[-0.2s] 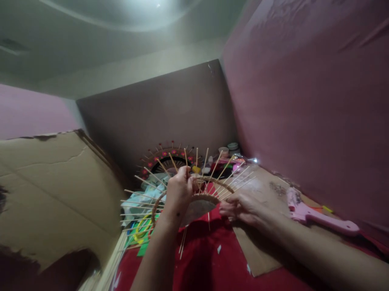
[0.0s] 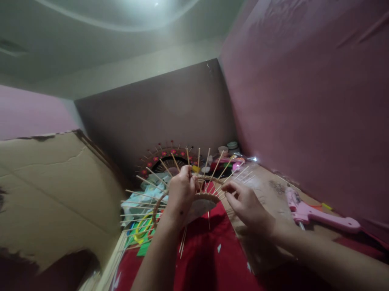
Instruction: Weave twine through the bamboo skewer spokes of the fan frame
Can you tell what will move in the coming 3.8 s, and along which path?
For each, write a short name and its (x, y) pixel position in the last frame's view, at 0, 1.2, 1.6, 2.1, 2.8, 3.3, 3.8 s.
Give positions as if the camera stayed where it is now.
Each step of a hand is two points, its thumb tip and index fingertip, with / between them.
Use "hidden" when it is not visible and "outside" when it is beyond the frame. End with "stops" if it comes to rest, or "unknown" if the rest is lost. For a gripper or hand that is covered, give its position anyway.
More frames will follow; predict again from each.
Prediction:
bamboo skewer fan frame: (197, 196) (192, 205) (198, 212) (202, 211) stops
strand of tan twine: hidden hidden hidden (207, 185) (204, 180) (210, 171) (198, 156)
left hand: (194, 177)/(194, 169) (115, 171)/(119, 156) (177, 183)/(186, 172) (208, 189)/(211, 188) (199, 180)/(199, 183) (201, 164)/(198, 165) (185, 138)/(183, 139)
right hand: (227, 195)/(221, 192) (212, 185)/(213, 190) (218, 183)/(220, 187) (219, 184)/(220, 187) (214, 183)/(216, 185) (215, 183)/(219, 188) (215, 183)/(220, 188)

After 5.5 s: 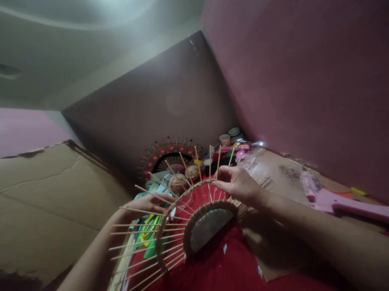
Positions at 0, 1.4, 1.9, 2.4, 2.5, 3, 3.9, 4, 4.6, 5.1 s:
bamboo skewer fan frame: (196, 214) (198, 230) (198, 230) (200, 229) (200, 229) (199, 233) (185, 236) (185, 243) (189, 247) (189, 246)
strand of tan twine: (179, 208) hidden (196, 199) (182, 190) (184, 185) (179, 189) (185, 222) (185, 222) (174, 218) (162, 208)
left hand: (168, 212)/(177, 205) (199, 206)/(208, 197) (197, 202)/(202, 203) (161, 183)/(164, 189) (160, 171)/(168, 174) (166, 176)/(167, 174) (183, 239)/(183, 242) (182, 244)/(185, 245) (161, 228)/(164, 229) (140, 205)/(142, 208)
right hand: (213, 183)/(217, 186) (212, 201)/(197, 192) (212, 194)/(201, 190) (211, 193)/(202, 192) (211, 194)/(202, 193) (210, 195)/(201, 194) (211, 202)/(195, 194) (205, 207)/(190, 199) (193, 206)/(188, 211) (192, 206)/(187, 211)

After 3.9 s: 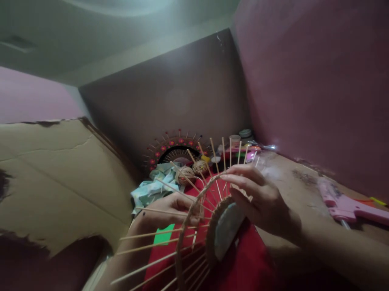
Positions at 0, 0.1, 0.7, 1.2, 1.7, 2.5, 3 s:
bamboo skewer fan frame: (210, 218) (210, 225) (212, 230) (212, 229) (214, 227) (215, 230) (211, 229)
strand of tan twine: (201, 209) (203, 209) (194, 202) (189, 188) (189, 194) (191, 206) (202, 218)
left hand: (201, 224)/(198, 228) (201, 228)/(201, 230) (182, 209)/(183, 212) (169, 181)/(168, 186) (168, 194)/(164, 190) (174, 203)/(171, 207) (194, 236)/(187, 243)
right hand: (235, 190)/(222, 179) (230, 194)/(217, 183) (216, 192)/(210, 197) (216, 191)/(209, 196) (218, 193)/(210, 193) (221, 193)/(212, 193) (224, 196)/(213, 192)

